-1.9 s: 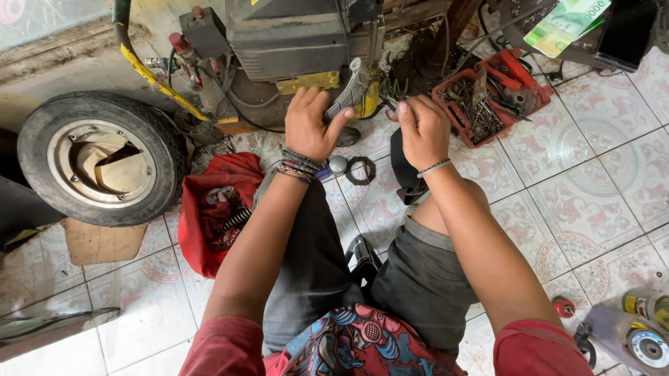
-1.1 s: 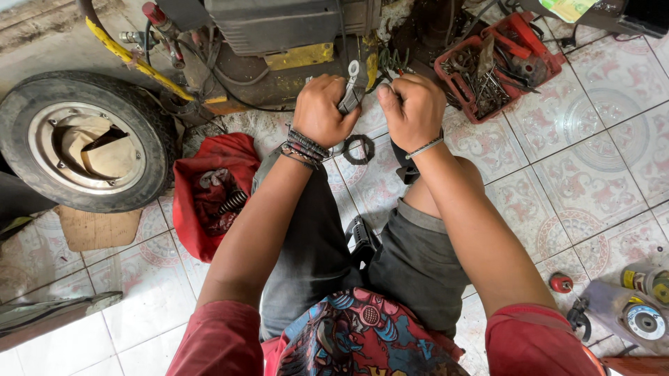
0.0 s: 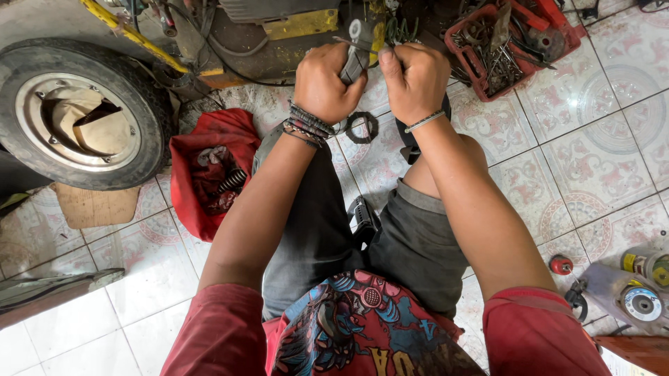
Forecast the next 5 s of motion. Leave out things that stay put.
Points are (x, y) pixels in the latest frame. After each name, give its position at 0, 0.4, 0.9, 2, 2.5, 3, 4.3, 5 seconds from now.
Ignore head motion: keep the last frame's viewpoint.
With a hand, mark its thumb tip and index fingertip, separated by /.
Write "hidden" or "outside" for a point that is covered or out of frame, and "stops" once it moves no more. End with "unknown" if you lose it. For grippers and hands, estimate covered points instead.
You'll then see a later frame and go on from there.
long flat metal file: (387, 54) (386, 56) (387, 58) (404, 59) (402, 60) (402, 63) (405, 61) (402, 67)

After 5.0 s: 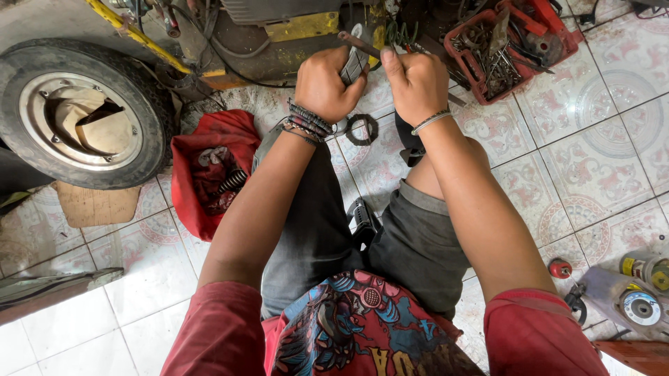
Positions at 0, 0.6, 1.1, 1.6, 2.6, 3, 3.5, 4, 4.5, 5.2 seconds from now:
curved gray metal brake shoe: (353, 64) (353, 64) (352, 65) (350, 62) (355, 62) (352, 61) (348, 60) (349, 61) (342, 57) (340, 55)
long flat metal file: (401, 68) (400, 66) (400, 68) (400, 63) (411, 54) (395, 59) (394, 59) (398, 61) (396, 62) (402, 61)
left hand: (365, 72)/(343, 76) (364, 69)/(343, 74) (363, 70)/(344, 74) (364, 66)/(346, 73) (367, 69)/(346, 76) (365, 66)/(346, 72) (362, 65)/(347, 74) (363, 67)/(346, 74) (357, 62)/(339, 75) (355, 60)/(333, 76)
right hand: (387, 51)/(405, 89) (387, 47)/(405, 87) (383, 52)/(402, 88) (378, 50)/(394, 77) (400, 39)/(397, 66) (377, 51)/(390, 67) (375, 50)/(394, 69) (379, 47)/(400, 68) (376, 55)/(399, 72) (379, 50)/(402, 69)

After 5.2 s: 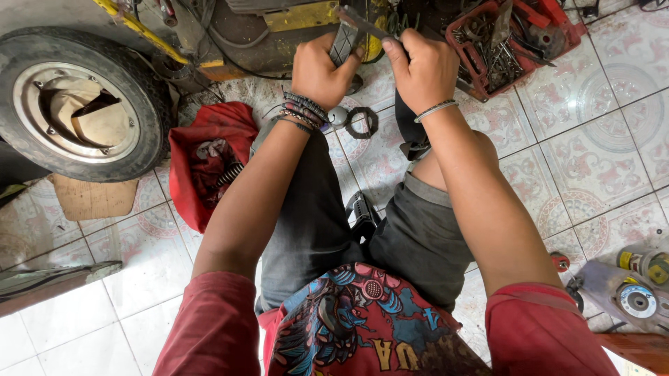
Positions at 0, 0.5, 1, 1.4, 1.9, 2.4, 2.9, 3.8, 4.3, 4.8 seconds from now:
long flat metal file: (408, 51) (414, 56) (417, 66) (415, 67) (417, 64) (413, 63) (413, 62) (414, 63) (435, 38) (418, 65)
left hand: (360, 49)/(336, 66) (356, 52)/(339, 65) (361, 55)/(344, 71) (361, 56)/(344, 77) (365, 61)/(347, 71) (363, 61)/(347, 69) (362, 58)/(348, 67) (360, 55)/(346, 66) (373, 51)/(359, 50) (368, 50)/(343, 57)
right hand: (385, 39)/(408, 59) (385, 46)/(405, 64) (386, 56)/(407, 71) (388, 54)/(406, 72) (391, 51)/(406, 67) (389, 49)/(406, 66) (388, 47)/(406, 65) (388, 51)/(406, 66) (419, 32)/(430, 45) (394, 53)/(403, 64)

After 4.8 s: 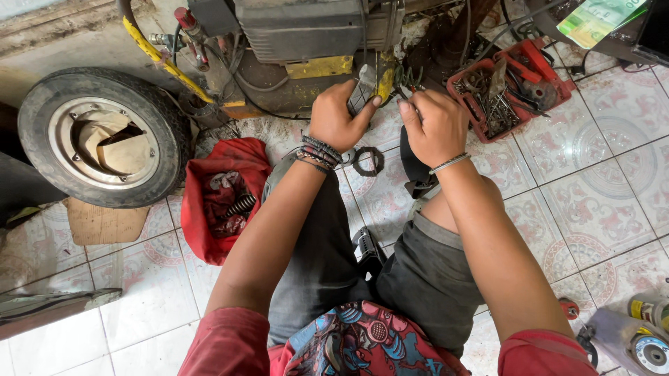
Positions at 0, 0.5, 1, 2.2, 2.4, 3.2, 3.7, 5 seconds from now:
curved gray metal brake shoe: (361, 94) (354, 94) (351, 90) (345, 86) stops
left hand: (379, 99)/(356, 104) (370, 98)/(352, 103) (357, 95)/(352, 102) (354, 89)/(352, 98) (359, 94)/(351, 93) (358, 87)/(351, 99) stops
right hand: (402, 102)/(409, 111) (407, 105)/(423, 120) (403, 104)/(422, 118) (403, 101)/(424, 119) (402, 101)/(422, 119) (397, 98)/(416, 116) (394, 97)/(415, 115) (392, 99)/(411, 111)

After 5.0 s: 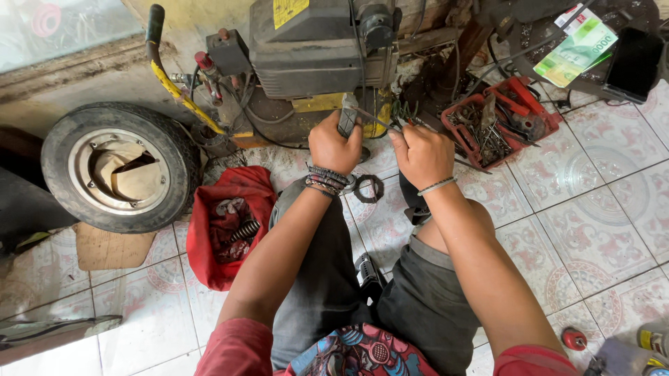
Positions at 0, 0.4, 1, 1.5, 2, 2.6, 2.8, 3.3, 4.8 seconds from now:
curved gray metal brake shoe: (347, 119) (362, 128) (364, 137) stops
left hand: (357, 122)/(353, 129) (376, 128)/(365, 127) (375, 142)/(363, 145) stops
right hand: (389, 133)/(407, 143) (412, 124)/(411, 128) (398, 138)/(380, 117) (398, 139)/(376, 118) (396, 138)/(376, 117) (396, 135)/(374, 111) (399, 135)/(379, 111) (396, 135)/(376, 112) (393, 137)/(377, 119)

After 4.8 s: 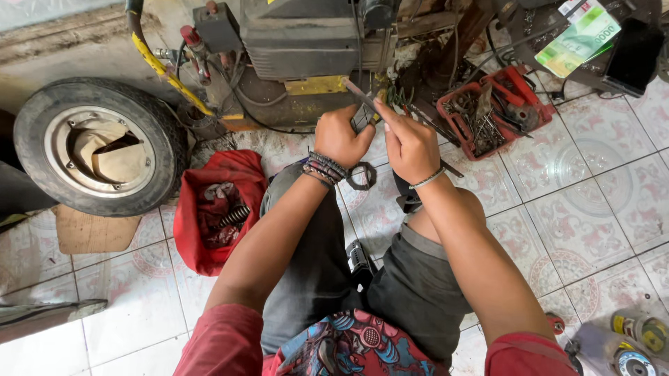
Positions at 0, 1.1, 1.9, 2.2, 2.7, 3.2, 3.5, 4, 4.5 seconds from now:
long flat metal file: (403, 128) (403, 129) (407, 131) (408, 133) (410, 134) (412, 133) (414, 135) (420, 134) (426, 133)
right hand: (390, 122)/(373, 102) (388, 121)/(372, 100) (396, 124)/(377, 102) (397, 124)/(377, 104) (401, 123)/(379, 102) (401, 125)/(380, 103) (399, 125)/(380, 104) (408, 111)/(397, 105) (397, 120)/(396, 118)

